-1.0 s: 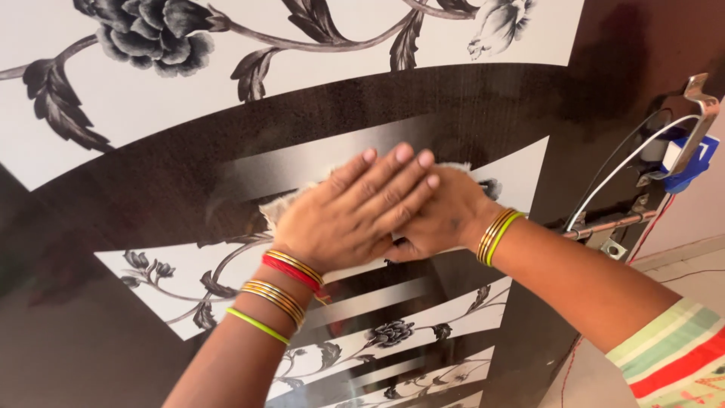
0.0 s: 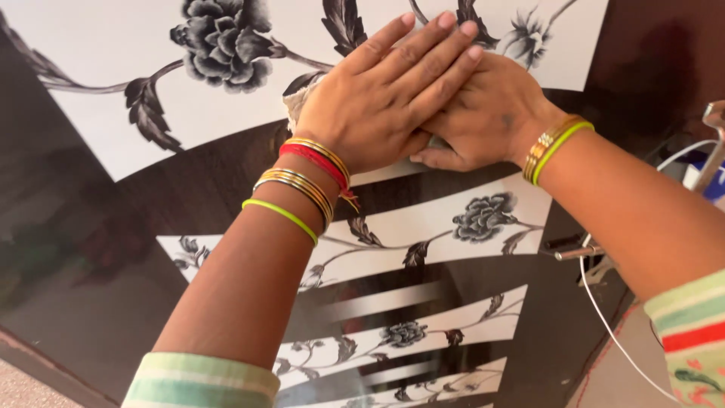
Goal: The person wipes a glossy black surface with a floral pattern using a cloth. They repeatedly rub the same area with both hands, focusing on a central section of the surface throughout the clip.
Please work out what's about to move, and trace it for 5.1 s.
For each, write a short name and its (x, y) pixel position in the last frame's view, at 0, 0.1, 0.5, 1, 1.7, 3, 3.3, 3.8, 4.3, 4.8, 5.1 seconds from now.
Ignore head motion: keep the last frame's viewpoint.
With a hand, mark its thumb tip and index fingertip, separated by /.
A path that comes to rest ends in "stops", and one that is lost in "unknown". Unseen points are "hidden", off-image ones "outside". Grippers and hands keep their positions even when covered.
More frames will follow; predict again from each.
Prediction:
off-white cleaning cloth: (391, 113) (394, 116) (424, 140) (434, 251) (437, 140) (417, 281) (401, 127) (396, 134) (416, 248) (427, 196) (490, 53)
left hand: (438, 138)/(472, 49) (447, 130)/(482, 47) (457, 150)/(505, 99) (467, 266)/(497, 244) (444, 173)/(500, 146) (445, 296)/(441, 270) (406, 142)/(383, 113) (394, 159)/(377, 145) (413, 260)/(397, 262) (411, 215)/(405, 208) (479, 57)/(458, 61)
right hand: (420, 153)/(420, 111) (422, 149)/(422, 96) (431, 174)/(433, 130) (444, 288)/(442, 252) (434, 143)/(442, 128) (417, 295)/(423, 288) (382, 149)/(398, 132) (379, 166)/(409, 150) (420, 275)/(433, 261) (427, 231)/(449, 204) (489, 60)/(524, 57)

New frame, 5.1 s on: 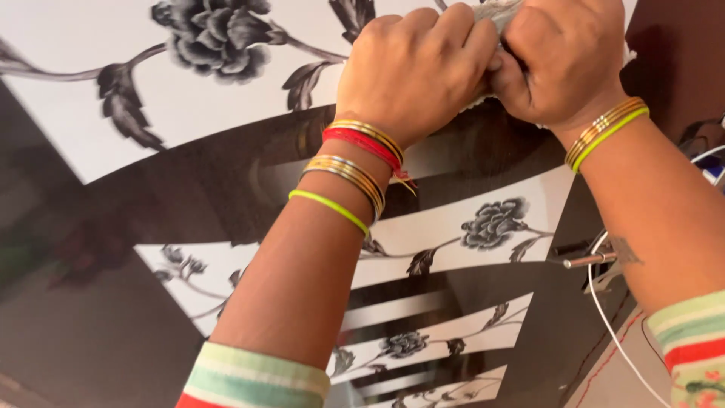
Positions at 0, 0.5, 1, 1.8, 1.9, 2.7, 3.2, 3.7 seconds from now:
off-white cleaning cloth: (493, 45) (502, 120) (500, 246) (499, 270) (499, 267) (303, 303) (330, 290) (491, 206)
left hand: (482, 50)/(461, 54) (488, 133)/(477, 136) (490, 266)/(482, 267) (500, 309)/(483, 273) (500, 312)/(481, 274) (307, 340)/(265, 312) (353, 318)/(298, 296) (479, 261)/(464, 207)
right hand: (492, 53)/(526, 50) (503, 123)/(532, 123) (497, 250)/(511, 247) (500, 300)/(496, 260) (501, 301)/(495, 262) (303, 362)/(294, 311) (347, 352)/(338, 289) (482, 249)/(497, 195)

